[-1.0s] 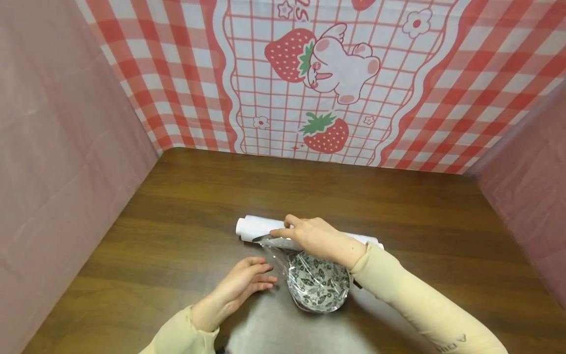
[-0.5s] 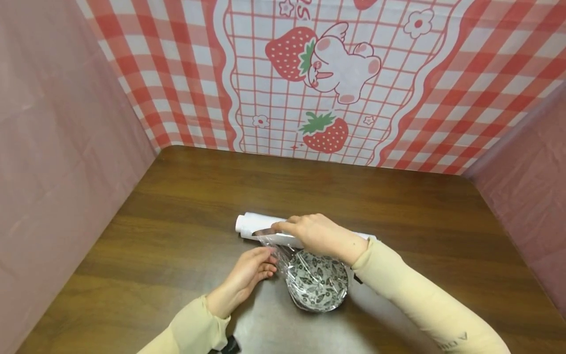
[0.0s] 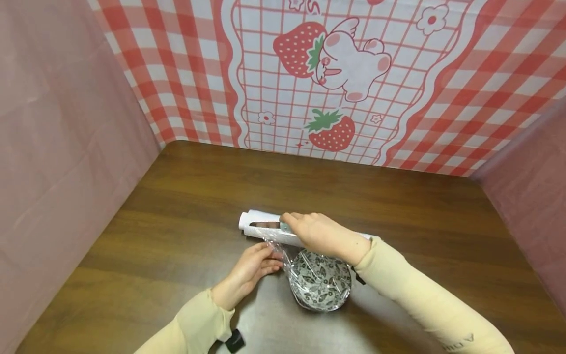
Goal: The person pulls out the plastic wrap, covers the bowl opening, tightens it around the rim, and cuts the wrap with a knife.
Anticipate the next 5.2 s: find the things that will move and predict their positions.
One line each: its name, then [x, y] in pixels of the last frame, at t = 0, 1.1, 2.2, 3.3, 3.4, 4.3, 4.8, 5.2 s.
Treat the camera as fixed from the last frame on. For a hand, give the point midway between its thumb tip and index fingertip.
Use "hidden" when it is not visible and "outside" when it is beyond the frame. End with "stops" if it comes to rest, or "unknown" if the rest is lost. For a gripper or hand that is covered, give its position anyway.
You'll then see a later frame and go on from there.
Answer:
knife with mint-green handle: [279, 225] [279, 228] [272, 225] [263, 231] [264, 229] [269, 235] [281, 230] [291, 230]
left hand: [282, 247] [275, 253] [261, 249] [267, 248] stops
right hand: [297, 228] [292, 227] [288, 224] [281, 227] [283, 227] [284, 233] [291, 230] [302, 229]

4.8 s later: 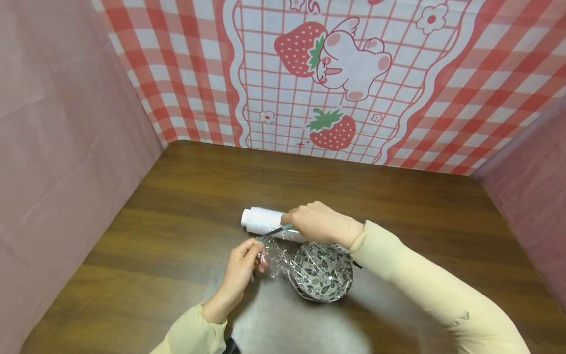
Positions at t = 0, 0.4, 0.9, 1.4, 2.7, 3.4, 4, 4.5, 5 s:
knife with mint-green handle: [282, 228] [292, 228] [299, 226] [294, 226] [308, 230] [314, 230] [311, 232] [318, 232] [323, 233]
right hand: [293, 228] [303, 227] [309, 225] [304, 224] [318, 228] [325, 228] [323, 231] [330, 230] [334, 231]

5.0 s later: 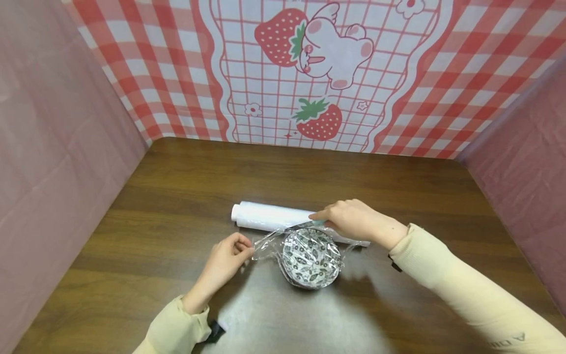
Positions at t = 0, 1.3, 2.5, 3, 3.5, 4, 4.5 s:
knife with mint-green handle: [312, 223] [304, 229] [313, 229] [315, 230] [326, 234] [323, 232] [332, 230]
left hand: [259, 248] [288, 257] [290, 260] stops
right hand: [323, 221] [317, 225] [327, 229] [328, 232] [341, 236] [338, 232] [344, 229]

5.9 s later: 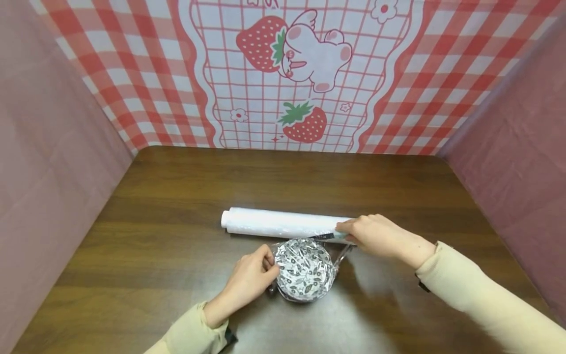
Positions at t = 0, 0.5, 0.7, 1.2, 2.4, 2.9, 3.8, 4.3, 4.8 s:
knife with mint-green handle: [334, 235] [346, 242] [346, 242] [345, 240] [357, 246] [370, 245] [367, 247] [371, 246] [370, 243]
leaf-patterned bowl: [304, 269] [304, 269] [304, 269] [304, 269] [304, 269] [304, 269] [303, 271] [298, 270] [290, 271]
left hand: [280, 265] [280, 264] [280, 265] [281, 267] [283, 268] [282, 267] [279, 268] [274, 269] [266, 268]
right hand: [350, 237] [358, 242] [356, 241] [356, 240] [365, 244] [374, 242] [375, 246] [377, 242] [379, 241]

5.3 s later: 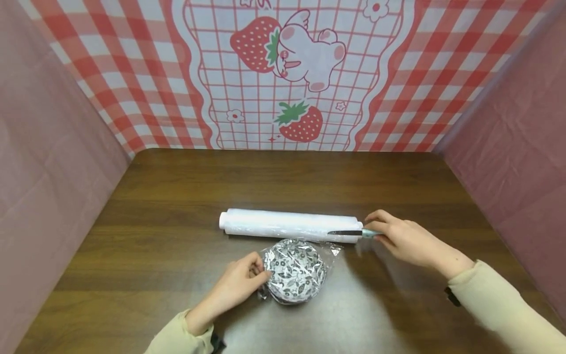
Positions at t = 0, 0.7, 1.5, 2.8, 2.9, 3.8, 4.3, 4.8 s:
knife with mint-green handle: [364, 233] [376, 229] [383, 248] stops
left hand: [273, 272] [274, 273] [264, 262] [275, 255] [277, 254] [297, 233] [288, 247] [281, 274]
right hand: [374, 234] [383, 231] [388, 245] [351, 240] [332, 243] [316, 265] [323, 265] [321, 273]

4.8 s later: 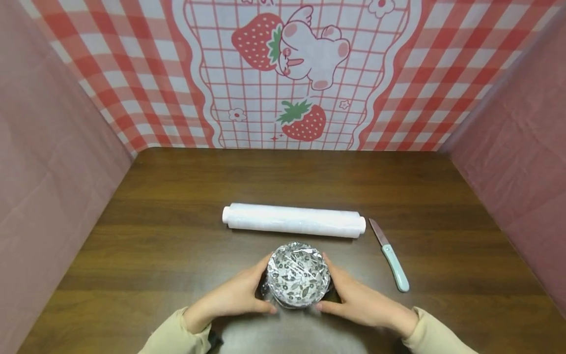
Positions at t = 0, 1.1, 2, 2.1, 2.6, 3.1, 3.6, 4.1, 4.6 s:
leaf-patterned bowl: [298, 275] [296, 267] [290, 259] [290, 257] [290, 251] [291, 241] [291, 244] [280, 248] [270, 247]
left hand: [282, 276] [277, 261] [269, 249] [268, 247] [271, 241] [275, 234] [275, 239] [264, 239] [251, 237]
right hand: [324, 276] [329, 267] [321, 257] [320, 256] [321, 252] [320, 242] [319, 240] [310, 247] [305, 244]

